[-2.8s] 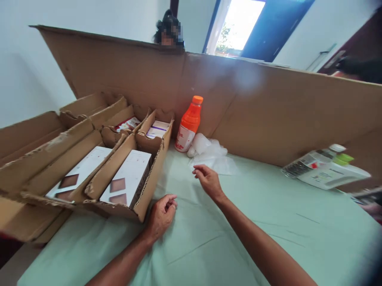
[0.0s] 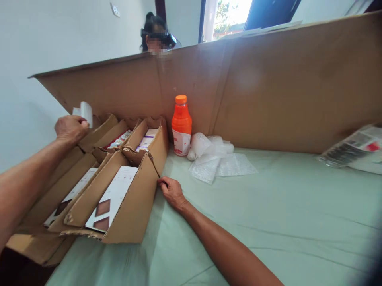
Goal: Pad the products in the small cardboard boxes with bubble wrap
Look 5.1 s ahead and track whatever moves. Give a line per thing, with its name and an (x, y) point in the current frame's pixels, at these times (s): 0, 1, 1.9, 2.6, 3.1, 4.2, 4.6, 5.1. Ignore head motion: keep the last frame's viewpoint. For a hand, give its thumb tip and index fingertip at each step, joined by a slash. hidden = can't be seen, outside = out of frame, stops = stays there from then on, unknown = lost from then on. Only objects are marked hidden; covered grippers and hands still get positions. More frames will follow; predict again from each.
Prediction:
small cardboard box with white carton: (119, 199) (119, 199) (119, 199) (119, 199) (119, 199) (119, 199) (119, 199) (133, 208)
small bubble wrap roll: hidden hidden hidden hidden (30, 189) (245, 157) (241, 156) (241, 156)
right hand: (162, 184)/(155, 182) (161, 186)/(154, 184) (161, 181)/(155, 181) (161, 182)/(155, 182) (162, 179)/(157, 180) (241, 156)/(243, 153) (256, 170)/(252, 165) (250, 220)/(240, 212)

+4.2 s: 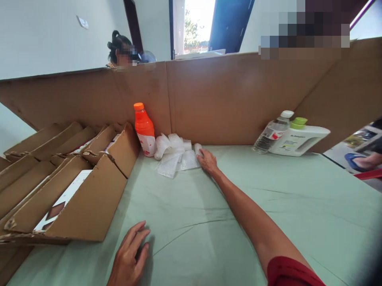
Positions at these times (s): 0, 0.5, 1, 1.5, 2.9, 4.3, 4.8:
small cardboard box with white carton: (69, 200) (69, 200) (83, 210) (98, 224) (189, 218) (166, 207) (168, 206)
left hand: (145, 244)/(151, 233) (61, 225)/(54, 199) (41, 255)/(67, 222) (59, 285)/(47, 253) (150, 242)/(147, 237) (149, 236)/(140, 222) (148, 235)/(141, 224)
right hand: (196, 150)/(198, 148) (204, 160)/(203, 157) (189, 196)/(186, 193) (151, 255)/(146, 217) (211, 178)/(205, 179) (267, 221)/(270, 206) (221, 241)/(215, 212)

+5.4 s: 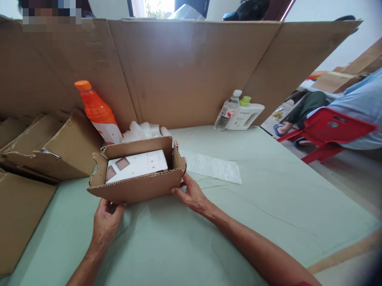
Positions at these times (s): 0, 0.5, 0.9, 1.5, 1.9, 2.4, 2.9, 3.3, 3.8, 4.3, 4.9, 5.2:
small cardboard box with white carton: (138, 172) (140, 173) (140, 173) (138, 168) (137, 171) (131, 176) stops
long bubble wrap strip: (212, 168) (210, 166) (207, 178) (219, 190) (219, 190) (211, 186) (205, 213) (208, 271) (204, 247) (199, 250) (198, 237) (197, 243)
left hand: (125, 201)/(118, 195) (121, 229)/(115, 214) (119, 241)/(116, 224) (120, 196)/(115, 183) (122, 198)/(112, 184) (99, 249)/(90, 228) outside/(155, 275) outside/(198, 279) (188, 276)/(186, 241) outside/(192, 274) (191, 280)/(191, 255) (185, 278)/(187, 252)
right hand: (173, 189)/(170, 170) (230, 180)/(221, 174) (234, 203)/(230, 205) (171, 189)/(167, 173) (170, 193)/(166, 172) (247, 221)/(223, 205) (232, 264)/(219, 260) outside outside outside (215, 285)/(204, 275) (218, 283)/(209, 268)

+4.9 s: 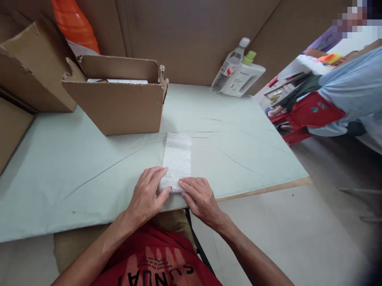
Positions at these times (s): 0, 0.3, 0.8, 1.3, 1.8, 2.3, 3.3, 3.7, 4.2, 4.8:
small cardboard box with white carton: (118, 96) (118, 96) (118, 96) (118, 96) (118, 96) (118, 96) (127, 94) (123, 126) (117, 130) (110, 131)
long bubble wrap strip: (177, 163) (175, 166) (174, 172) (170, 168) (158, 179) (165, 178) (171, 162) (238, 112) (169, 105) (158, 114)
left hand: (166, 185)/(169, 171) (162, 186)/(166, 171) (160, 189)/(166, 173) (158, 174)/(157, 162) (155, 182)/(145, 161) (159, 188)/(147, 160) (100, 92)/(108, 69) (98, 139)/(116, 133) (97, 153)/(117, 145) (99, 156)/(119, 146)
right hand: (184, 190)/(176, 184) (186, 188)/(181, 180) (183, 188)/(177, 181) (178, 185)/(172, 175) (168, 187)/(165, 177) (166, 177)/(164, 174) (183, 158)/(185, 158) (258, 105)/(249, 99) (180, 97)/(176, 76) (166, 112)/(163, 106)

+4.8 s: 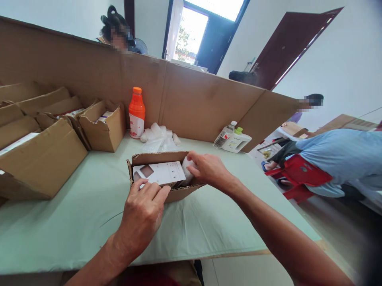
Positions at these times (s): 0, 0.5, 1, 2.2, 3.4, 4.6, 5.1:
small cardboard box with white carton: (164, 177) (163, 177) (166, 177) (211, 178) (259, 155) (242, 151) (242, 151)
long bubble wrap strip: (187, 168) (186, 168) (185, 166) (219, 187) hidden hidden hidden
left hand: (158, 193)/(170, 188) (157, 192)/(169, 189) (138, 198)/(141, 180) (178, 192)/(167, 182) (197, 222)/(200, 211) (102, 129)/(103, 114) (98, 128)/(108, 117)
right hand: (193, 167)/(189, 162) (186, 167)/(186, 170) (211, 169)/(208, 168) (215, 207)/(229, 181) (242, 174)/(254, 172) unknown

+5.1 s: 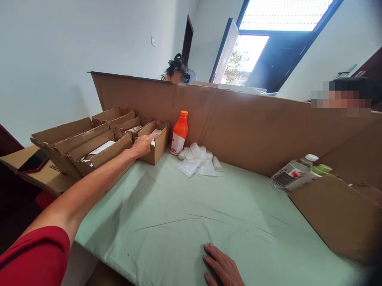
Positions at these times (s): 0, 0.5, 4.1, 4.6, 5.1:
small cardboard box with purple tissue packs: (154, 141) (132, 180) hidden hidden (184, 194)
small bubble wrap roll: (183, 155) (183, 155) (183, 155) (186, 147) (242, 191)
left hand: (147, 144)/(156, 136) (101, 209)/(97, 191) unknown

